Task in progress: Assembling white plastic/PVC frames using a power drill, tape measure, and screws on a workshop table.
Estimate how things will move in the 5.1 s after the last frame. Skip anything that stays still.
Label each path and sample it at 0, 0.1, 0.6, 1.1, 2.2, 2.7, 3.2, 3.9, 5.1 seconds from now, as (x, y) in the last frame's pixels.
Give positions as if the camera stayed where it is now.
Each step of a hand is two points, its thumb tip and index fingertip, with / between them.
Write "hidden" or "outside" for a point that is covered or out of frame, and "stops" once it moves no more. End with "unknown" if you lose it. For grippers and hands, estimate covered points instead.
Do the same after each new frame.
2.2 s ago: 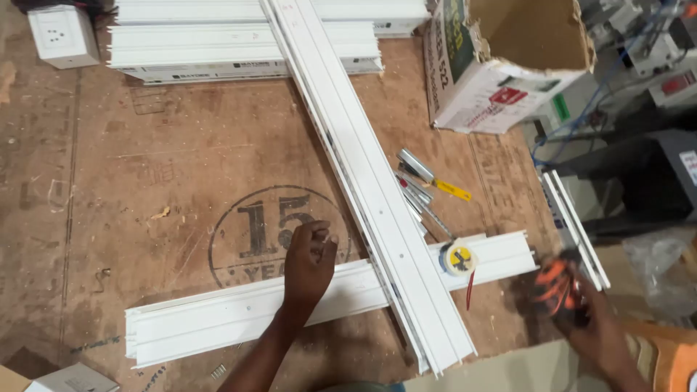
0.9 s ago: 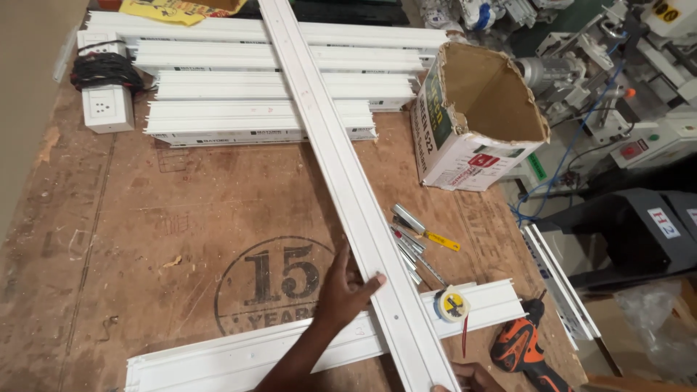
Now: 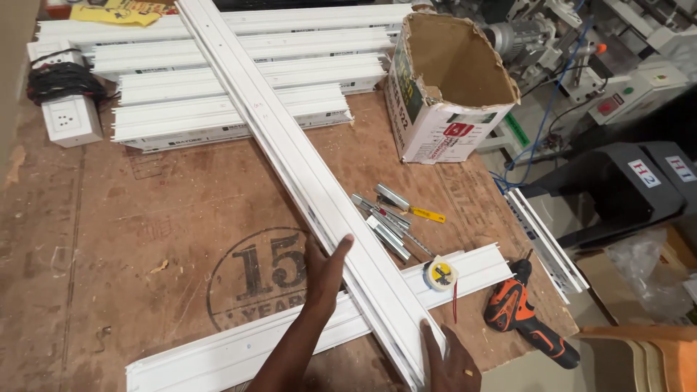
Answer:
long white PVC profile: (303, 174) (302, 172) (303, 173) (316, 206) (306, 176) (306, 176) (307, 177) (313, 174) (312, 181)
short silver metal channel: (392, 197) (392, 197) (392, 197) (392, 197) (391, 197) (469, 245) outside outside hidden
left hand: (350, 241)/(326, 228) (351, 232)/(300, 217) (334, 225)/(297, 205) (265, 307)/(256, 284) (284, 295)/(271, 289) (292, 305)/(285, 288) (405, 245)/(401, 229) (404, 253)/(399, 247) (402, 253)/(397, 248)
right hand: (432, 353)/(429, 325) (419, 358)/(427, 320) (393, 366)/(411, 297) (382, 366)/(409, 298) (405, 212)/(403, 205) (496, 254)/(495, 252) outside outside (435, 391)/(432, 385)

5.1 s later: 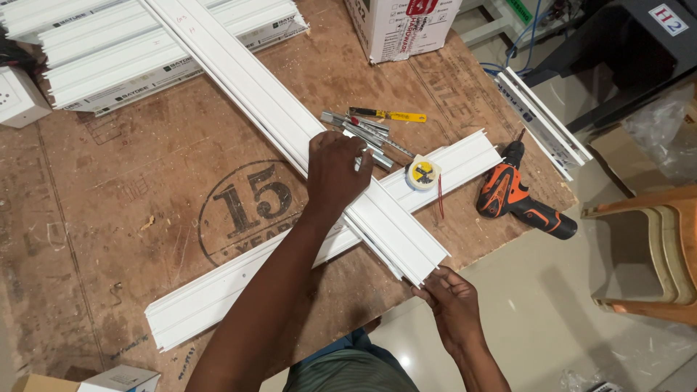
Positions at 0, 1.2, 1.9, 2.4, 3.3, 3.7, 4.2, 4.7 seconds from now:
yellow, white and blue tape measure: (423, 173) (420, 173) (524, 337) (531, 374) (525, 365) (506, 341) (484, 320) (474, 311)
right hand: (428, 278)/(425, 273) (409, 189)/(419, 153) (532, 333)/(507, 311) (512, 360)/(513, 343) (503, 350)/(506, 334) (486, 329)/(486, 313) (461, 307)/(470, 293) (453, 299)/(454, 287)

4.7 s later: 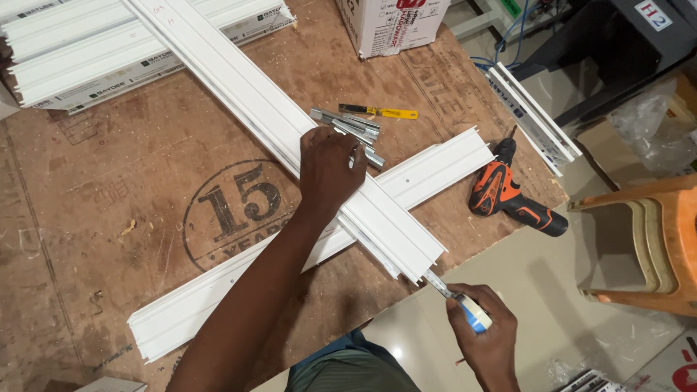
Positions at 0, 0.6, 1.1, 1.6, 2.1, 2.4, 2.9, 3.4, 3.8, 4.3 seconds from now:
long white PVC profile: (256, 100) (263, 101) (268, 106) (270, 106) (267, 102) (259, 99) (264, 103) (274, 113) stops
yellow, white and blue tape measure: (472, 311) (451, 302) (440, 286) (433, 282) (450, 296) (469, 316) (571, 370) (501, 329) (445, 300) (440, 299)
left hand: (361, 148)/(356, 148) (359, 150)/(356, 145) (358, 148)/(353, 148) (357, 148)/(352, 148) (359, 149)/(354, 147) (361, 149)/(356, 146) (360, 158)/(359, 144) (288, 327)/(289, 312) (272, 333)/(278, 318) (306, 328)/(310, 311)
right hand: (451, 301)/(452, 288) (436, 299)/(450, 284) (433, 287)/(459, 270) (428, 282)/(455, 266) (439, 292)/(465, 278) (453, 309)/(454, 296) (549, 364)/(539, 350) (482, 316)/(482, 300) (459, 276)/(462, 257) (459, 267)/(458, 255)

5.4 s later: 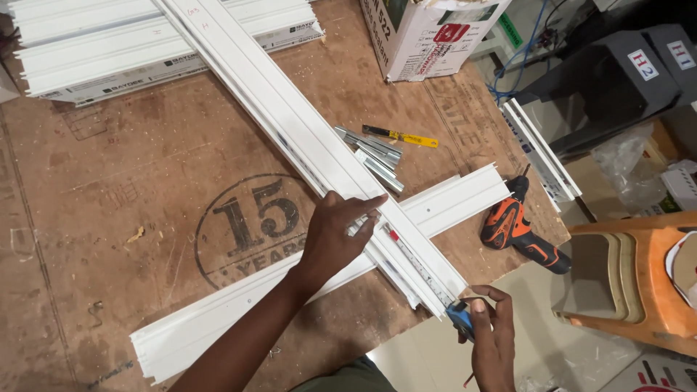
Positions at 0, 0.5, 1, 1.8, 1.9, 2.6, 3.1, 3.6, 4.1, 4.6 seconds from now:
orange and black cordless drill: (514, 226) (514, 226) (514, 226) (514, 226) (514, 226) (508, 227) (554, 238) (484, 237) (459, 233) (442, 208)
yellow, white and blue tape measure: (464, 319) (458, 314) (460, 314) (477, 235) (457, 214) (443, 206) (443, 206) (443, 206) hidden hidden
left hand: (376, 222)/(386, 199) (375, 223)/(386, 196) (375, 224)/(388, 197) (374, 225)/(387, 195) (373, 225)/(387, 194) (372, 230)/(381, 182) (375, 229)/(382, 186) (376, 229)/(384, 186) (373, 231)/(386, 190) (369, 231)/(381, 191)
right hand: (478, 302)/(476, 291) (476, 301)/(477, 290) (476, 300)/(474, 290) (458, 235)/(490, 213) (439, 217)/(471, 190) (503, 250)/(518, 204) (528, 249)/(570, 210) (460, 267)/(486, 224) (437, 266)/(430, 214) (433, 254)/(417, 217)

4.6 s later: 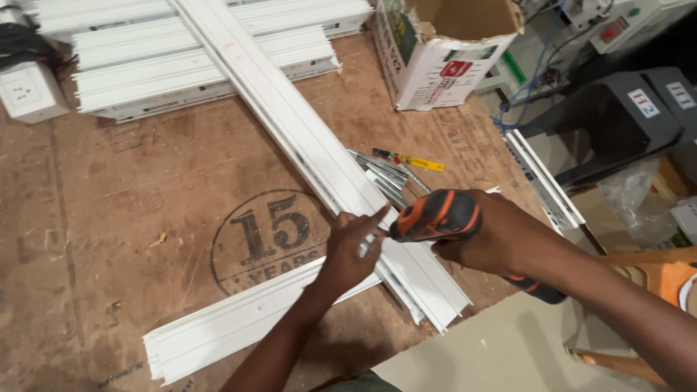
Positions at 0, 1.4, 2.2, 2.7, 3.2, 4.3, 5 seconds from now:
left hand: (377, 241)/(388, 203) (443, 193)/(475, 176) (446, 194)/(472, 192) (444, 191)/(470, 188) (445, 192)/(471, 188) (446, 200)/(471, 195) (440, 206)/(465, 198)
right hand: (436, 259)/(421, 225) (416, 248)/(417, 215) (420, 252)/(421, 223) (422, 249)/(424, 221) (423, 249)/(427, 222) (429, 252)/(428, 228) (423, 254)/(427, 232)

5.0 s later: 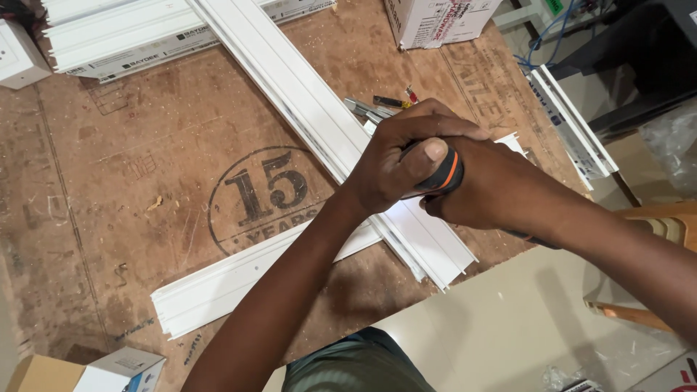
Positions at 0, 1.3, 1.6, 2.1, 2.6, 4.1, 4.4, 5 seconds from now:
orange and black cordless drill: (442, 174) (430, 158) (428, 169) (431, 186) (435, 183) (418, 133) (403, 125) (388, 114)
left hand: (438, 149)/(472, 141) (287, 316)/(285, 312) (291, 304)/(293, 299) (319, 301)/(317, 272) (333, 280)/(331, 263) (353, 156)/(351, 122) (340, 160)/(349, 118) (330, 162)/(337, 108)
right hand: (425, 207)/(431, 184) (421, 202)/(397, 172) (422, 211)/(393, 181) (420, 224)/(403, 185) (424, 220)/(409, 175) (394, 175)/(386, 132) (386, 171)/(379, 127) (378, 160)/(381, 128)

